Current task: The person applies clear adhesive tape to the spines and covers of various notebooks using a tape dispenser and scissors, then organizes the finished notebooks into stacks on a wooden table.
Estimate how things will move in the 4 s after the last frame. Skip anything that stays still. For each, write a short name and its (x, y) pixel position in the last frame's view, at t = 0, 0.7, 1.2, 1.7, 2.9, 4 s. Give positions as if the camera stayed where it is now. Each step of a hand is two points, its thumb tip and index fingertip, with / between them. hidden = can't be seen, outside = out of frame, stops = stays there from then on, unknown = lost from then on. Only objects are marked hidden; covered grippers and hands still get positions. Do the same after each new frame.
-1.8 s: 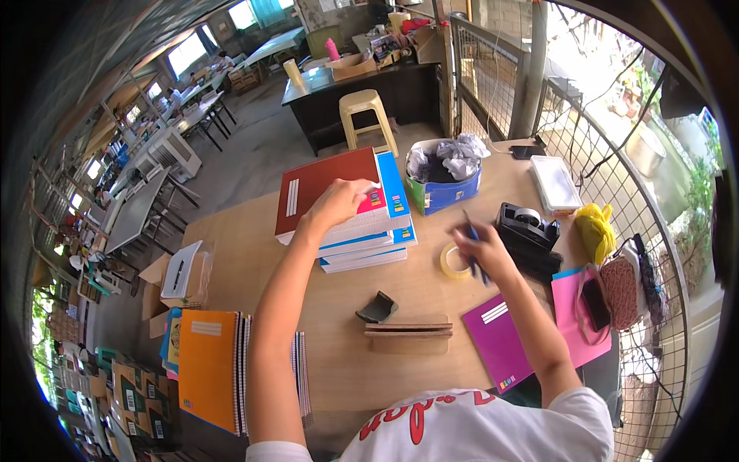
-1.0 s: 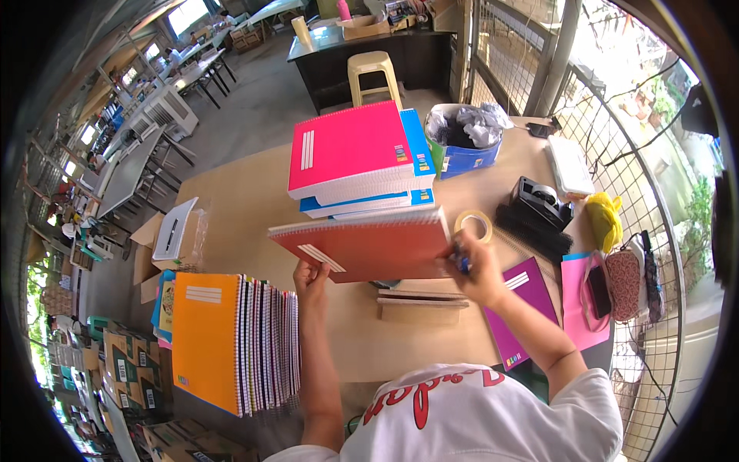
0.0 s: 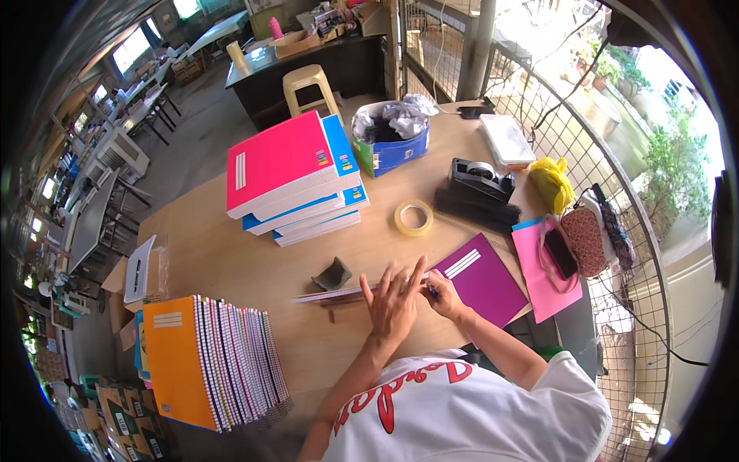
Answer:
blue-handled pliers: (431, 291) (473, 288) stops
dark green rubber pad: (333, 275) (333, 275) (333, 275) (333, 275) (333, 275) (407, 244)
black spiral binding coil: hidden hidden (435, 267) (427, 273) (423, 279) (422, 293)
left hand: (409, 289)/(409, 266) (428, 272)/(419, 256) (418, 278)/(416, 275) (419, 277)/(417, 275) (411, 284)/(413, 278) (417, 298)/(405, 295)
right hand: (418, 294)/(421, 283) (468, 215)/(462, 209) (440, 270)/(433, 265) (434, 277)/(429, 270) (429, 286)/(424, 276) (421, 255)/(412, 253)

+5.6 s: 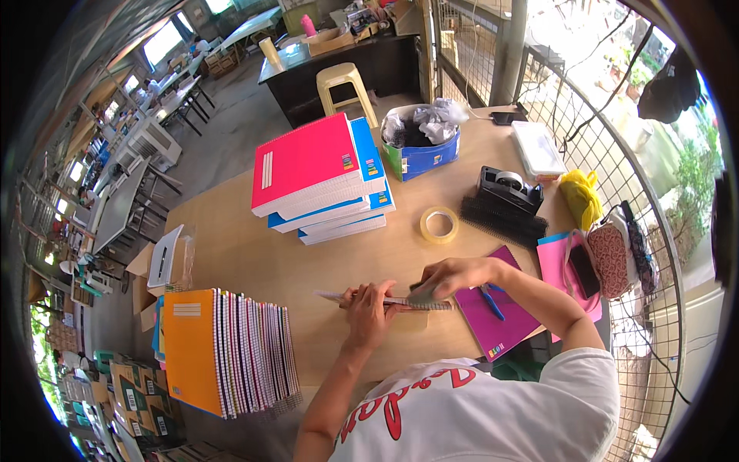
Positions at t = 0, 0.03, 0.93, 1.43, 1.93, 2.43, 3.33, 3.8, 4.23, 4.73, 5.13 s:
brown notebook: (385, 303) (384, 303) (388, 300) (382, 304) (385, 301) (385, 304) (390, 301) (394, 300) (395, 296) (281, 280) (202, 333)
blue-handled pliers: (491, 298) (491, 298) (491, 298) (491, 298) (491, 298) (491, 298) (448, 245) (312, 254) (340, 244) (282, 221) (244, 251)
dark green rubber pad: (424, 293) (419, 288) (398, 274) (380, 290) (371, 273) (361, 281) (365, 276) stops
black spiral binding coil: (425, 305) (424, 306) (398, 293) (395, 302) (394, 300) (394, 297) (392, 294) (394, 293) (393, 283) (278, 298) (142, 302)
left hand: (407, 305)/(393, 286) (407, 305)/(391, 287) (377, 298)/(339, 280) (379, 300)/(340, 280) (366, 296)/(336, 280) (336, 291)/(323, 284) (340, 294)/(331, 283) (343, 289)/(330, 272) (345, 286)/(317, 267) (298, 322)/(236, 307) (177, 388)/(156, 377)
right hand: (436, 296)/(418, 293) (434, 291)/(419, 285) (407, 286)/(389, 282) (386, 290)/(375, 285) (373, 283)/(364, 283) (360, 287)/(349, 281) (447, 260)/(446, 234) (333, 279)/(324, 278) (354, 270)/(349, 249) (321, 237)/(321, 180) (265, 244)/(262, 200)

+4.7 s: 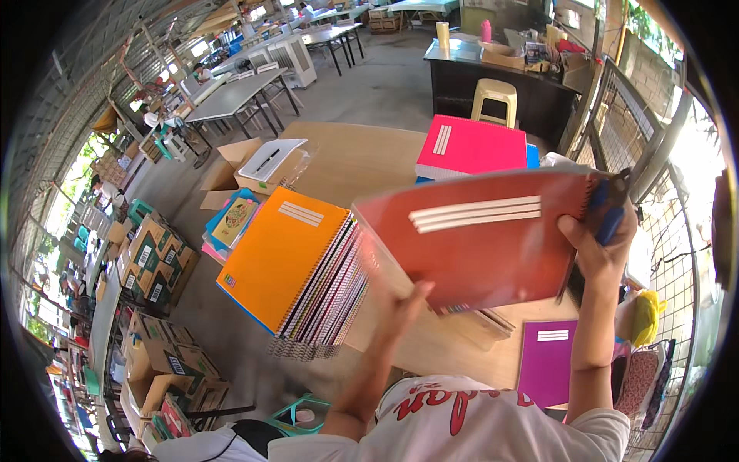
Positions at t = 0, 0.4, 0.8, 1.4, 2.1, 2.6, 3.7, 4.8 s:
brown notebook: (479, 240) (354, 244) (270, 249) (281, 249) (290, 249) stops
bright pink notebook: (473, 147) (473, 147) (473, 147) (473, 147) (473, 147) (480, 146) (450, 256) (417, 268)
blue-handled pliers: (608, 206) (517, 200) (323, 172) (325, 195) (553, 344) (558, 339) (556, 347) (556, 347)
black spiral binding coil: (433, 254) (312, 176) (237, 208) (251, 217) hidden hidden hidden hidden
left hand: (438, 284)/(380, 239) (275, 282)/(252, 258) (215, 270)/(197, 247) (232, 281)/(219, 264) (501, 184)/(520, 161) (503, 193)/(525, 186) (422, 252)/(423, 240) (396, 261)/(396, 251)
right hand: (556, 226)/(573, 188) (479, 203)/(501, 168) (319, 199)/(331, 181) (325, 213)/(334, 195) (543, 348)/(567, 336) (548, 336)/(570, 320) (505, 289)/(500, 267) (473, 301)/(464, 278)

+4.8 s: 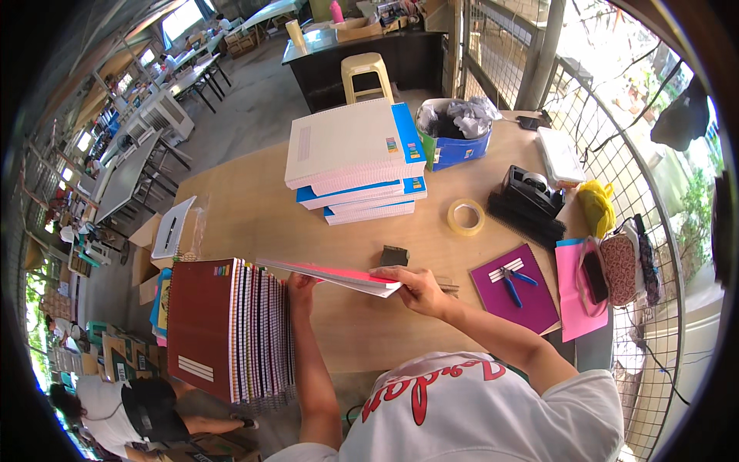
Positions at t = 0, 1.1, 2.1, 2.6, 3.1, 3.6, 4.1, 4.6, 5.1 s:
bright pink notebook: (335, 276) (330, 271) (320, 267) (375, 282) (408, 271) (397, 272) (399, 270) (397, 277) (395, 275)
black spiral binding coil: hidden hidden hidden hidden hidden (504, 239) (489, 253) (469, 264) (469, 264)
left hand: (317, 275)/(312, 266) (314, 270)/(308, 260) (306, 264)/(294, 248) (347, 284)/(340, 269) (385, 292)/(356, 276) (461, 268)/(457, 252) (455, 269)/(454, 257) (455, 270)/(453, 265) (456, 269)/(455, 265)
right hand: (400, 286)/(376, 270) (391, 284)/(367, 266) (383, 284)/(360, 266) (436, 290)/(422, 273) (442, 282)/(449, 277) (504, 234)/(507, 228) (489, 255)/(477, 244) (471, 265)/(469, 261) (473, 268)/(467, 261)

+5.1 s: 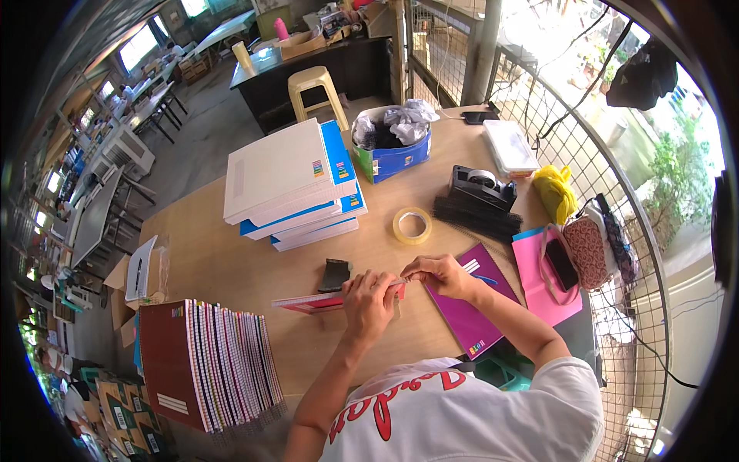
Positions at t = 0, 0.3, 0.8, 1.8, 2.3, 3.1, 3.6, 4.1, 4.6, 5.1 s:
bright pink notebook: (333, 300) (334, 302) (337, 304) (342, 299) (346, 298) (357, 301) stops
dark green rubber pad: (335, 275) (335, 275) (335, 275) (414, 282) (399, 278) (372, 272) (355, 275) (348, 277) (327, 283) (318, 277)
black spiral binding coil: (409, 278) (409, 281) (421, 293) (413, 306) (400, 299) (378, 304) (368, 292) (366, 294) (363, 300) (360, 304)
left hand: (396, 285)/(394, 281) (391, 289)/(392, 284) (411, 300)/(407, 295) (392, 306)/(386, 297) (395, 302)/(371, 277) (337, 298)/(307, 289) (340, 295)/(306, 283) (339, 296)/(307, 284) (337, 294)/(306, 282) (305, 291)/(291, 283)
right hand: (415, 281)/(406, 275) (412, 288)/(406, 278) (389, 267)/(382, 245) (420, 290)/(405, 283) (400, 290)/(390, 280) (376, 295)/(361, 286) (363, 284)/(358, 273) (350, 279)/(342, 278) (335, 283)/(329, 280) (324, 282)/(314, 279)

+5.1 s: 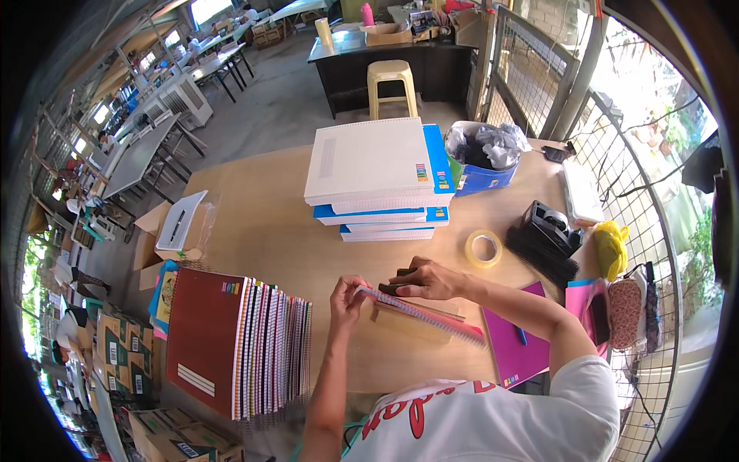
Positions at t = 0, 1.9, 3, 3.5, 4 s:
bright pink notebook: (421, 315) (433, 314) (187, 331) (209, 334) (204, 335)
blue-handled pliers: (521, 335) hidden (231, 245) (246, 270) (464, 268)
black spiral binding coil: (421, 316) (439, 304) (225, 348) (242, 353) (237, 346)
left hand: (371, 292)/(358, 281) (383, 288)/(371, 265) (136, 328)/(134, 308) (173, 340)/(165, 325) (378, 194)/(386, 171)
right hand: (402, 291)/(387, 284) (389, 282)/(384, 280) (223, 266)/(225, 238) (244, 294)/(255, 269) (457, 279)/(463, 259)

